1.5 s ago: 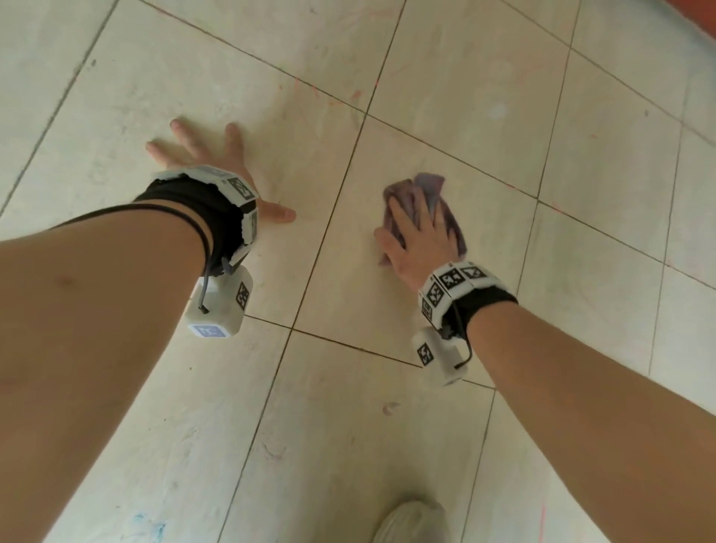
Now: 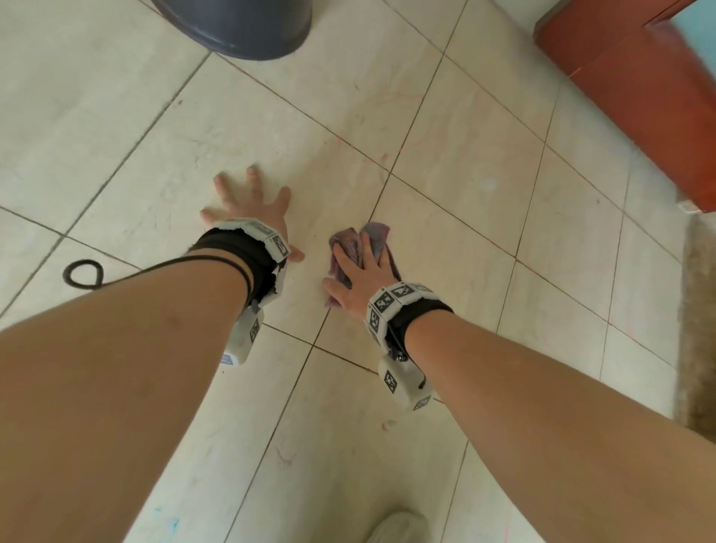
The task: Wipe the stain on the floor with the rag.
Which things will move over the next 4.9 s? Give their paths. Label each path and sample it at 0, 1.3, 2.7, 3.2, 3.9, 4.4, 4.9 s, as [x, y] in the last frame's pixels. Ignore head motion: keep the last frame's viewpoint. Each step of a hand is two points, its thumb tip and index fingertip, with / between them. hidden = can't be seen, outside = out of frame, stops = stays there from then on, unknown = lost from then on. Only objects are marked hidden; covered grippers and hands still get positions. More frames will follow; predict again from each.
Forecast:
purple rag: [361, 257] [401, 167] [372, 163] [384, 174] [360, 156] [375, 217] [425, 234]
left hand: [305, 259]/[289, 188] [323, 217]/[291, 148] [279, 237]/[237, 157] [279, 236]/[236, 158] [280, 236]/[237, 158] [280, 235]/[239, 160] [311, 231]/[276, 163]
right hand: [322, 280]/[334, 244] [372, 185]/[370, 160] [335, 176]/[338, 155] [351, 195]/[348, 168] [325, 183]/[322, 153] [347, 239]/[342, 208] [393, 249]/[397, 220]

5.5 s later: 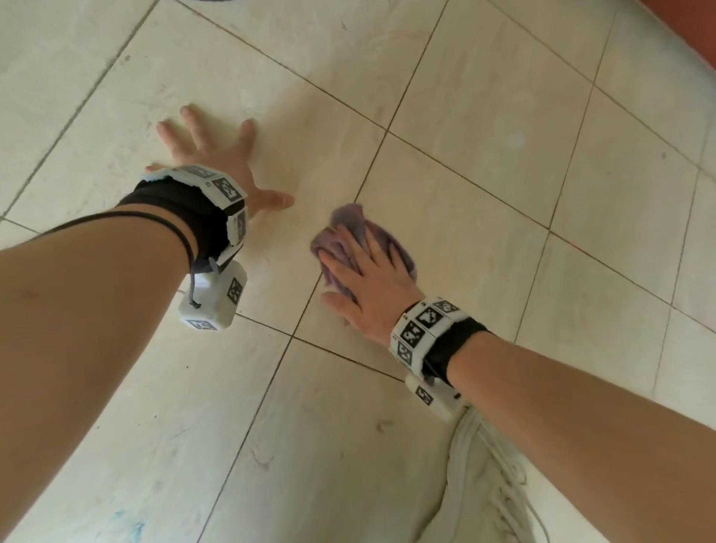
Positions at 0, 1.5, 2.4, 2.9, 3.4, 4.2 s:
purple rag: [361, 251] [399, 64] [478, 114] [471, 95] [470, 91] [524, 95]
left hand: [296, 202]/[250, 121] [372, 127]/[311, 48] [371, 123]/[317, 43] [408, 142]/[365, 70] [417, 135]/[372, 57] [424, 125]/[380, 46]
right hand: [322, 291]/[320, 248] [366, 87]/[360, 57] [435, 125]/[446, 97] [432, 111]/[438, 83] [428, 113]/[435, 81] [483, 99]/[497, 82]

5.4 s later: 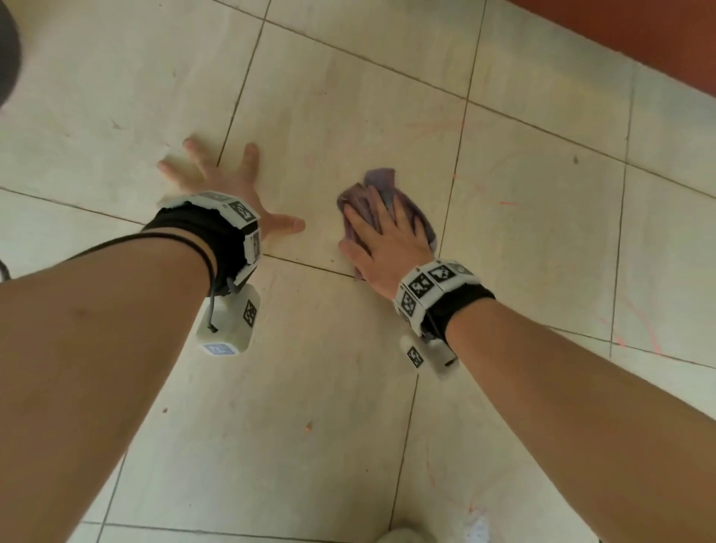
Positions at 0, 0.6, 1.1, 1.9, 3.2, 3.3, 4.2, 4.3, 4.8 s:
purple rag: [385, 215] [431, 215] [410, 215] [460, 121] [457, 172] [442, 190] [413, 299] [456, 297] [492, 285]
left hand: [308, 226]/[252, 142] [310, 221]/[254, 138] [313, 218]/[254, 132] [353, 240]/[332, 156] [370, 213]/[341, 132] [356, 214]/[337, 134] [326, 264]/[320, 195] [331, 271]/[321, 198] [394, 268]/[352, 182]
right hand: [344, 238]/[347, 200] [386, 231]/[397, 196] [364, 238]/[375, 198] [405, 132]/[430, 111] [405, 192]/[420, 159] [390, 212]/[404, 175] [368, 330]/[370, 287] [411, 318]/[417, 277] [441, 293]/[456, 260]

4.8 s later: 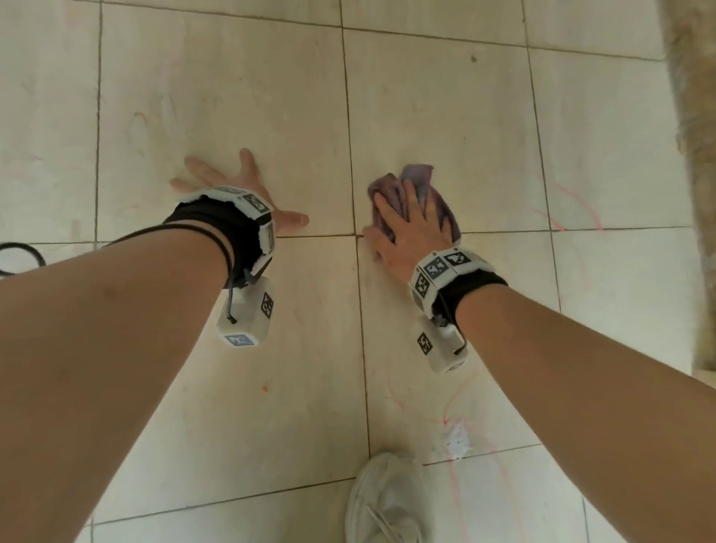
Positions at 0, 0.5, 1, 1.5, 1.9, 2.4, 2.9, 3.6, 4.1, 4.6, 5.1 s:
purple rag: [413, 207] [416, 145] [372, 87] [382, 127] [477, 141] [467, 154] [515, 160] [490, 187] [370, 235] [403, 231] [441, 228]
left hand: [311, 218]/[245, 146] [337, 197]/[295, 111] [339, 188]/[298, 101] [340, 183]/[300, 102] [337, 186]/[298, 102] [381, 222]/[350, 142] [377, 220]/[353, 138] [379, 219]/[355, 138] [308, 240]/[286, 167] [294, 249]/[270, 182] [293, 260]/[265, 193]
right hand: [365, 230]/[375, 194] [371, 166]/[380, 135] [324, 114]/[333, 83] [329, 152]/[343, 123] [414, 151]/[442, 124] [408, 165]/[426, 146] [471, 161]/[491, 141] [434, 196]/[458, 170] [311, 267]/[327, 224] [343, 257]/[365, 218] [382, 250]/[408, 213]

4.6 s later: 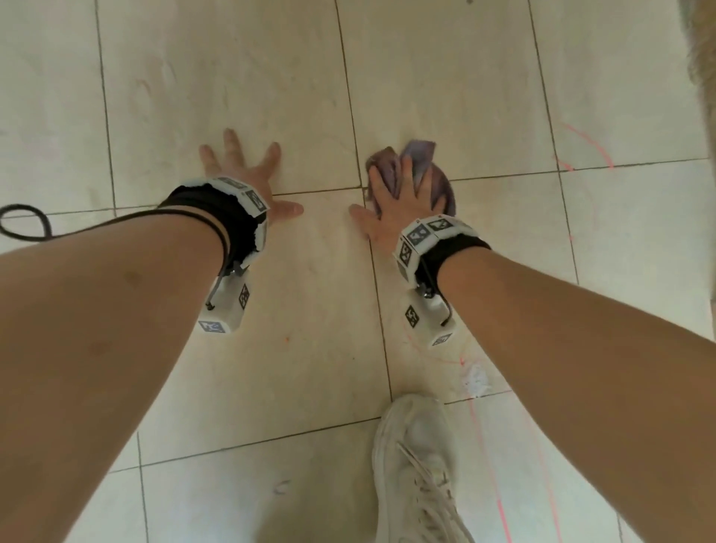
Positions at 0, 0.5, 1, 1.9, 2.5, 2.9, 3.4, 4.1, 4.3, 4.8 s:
purple rag: [408, 180] [447, 175] [448, 199] [409, 203] [401, 232] [428, 259] [463, 212] [482, 263] [519, 242] [517, 263]
left hand: [303, 207]/[274, 142] [303, 218]/[270, 154] [314, 222]/[278, 150] [322, 222]/[278, 148] [339, 225]/[287, 151] [337, 226]/[289, 150] [385, 242]/[345, 176] [397, 241]/[349, 174] [404, 240]/[351, 172] [407, 239]/[354, 172]
right hand: [351, 211]/[370, 172] [389, 201]/[412, 165] [392, 230]/[412, 190] [350, 239]/[372, 191] [343, 275]/[363, 225] [379, 290]/[392, 245] [412, 234]/[428, 197] [441, 284]/[445, 246] [469, 258]/[485, 223] [472, 284]/[480, 245]

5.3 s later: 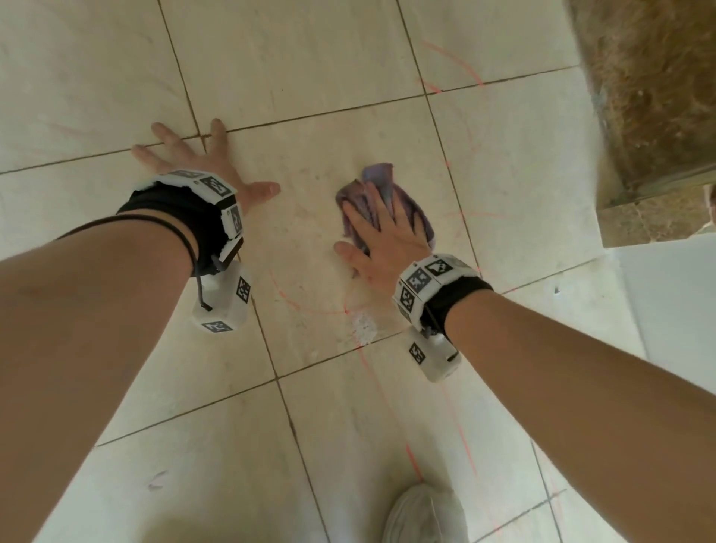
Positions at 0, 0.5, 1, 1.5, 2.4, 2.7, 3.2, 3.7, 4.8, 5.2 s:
purple rag: [384, 208] [417, 214] [442, 208] [462, 159] [470, 91] [408, 58] [426, 66] [487, 88] [490, 76] [434, 133]
left hand: [282, 187]/[215, 122] [322, 183]/[269, 105] [370, 185]/[332, 97] [374, 181]/[340, 82] [373, 177]/[340, 82] [378, 176]/[337, 81] [379, 173]/[338, 80] [377, 178]/[340, 81] [377, 178]/[341, 82] [388, 175]/[342, 77]
right hand: [336, 244]/[344, 200] [368, 240]/[381, 198] [393, 232]/[408, 191] [408, 171]/[430, 141] [416, 100]/[442, 75] [355, 81]/[376, 50] [370, 85]/[392, 54] [425, 91]/[455, 74] [424, 81]/[456, 74] [375, 158]/[400, 118]

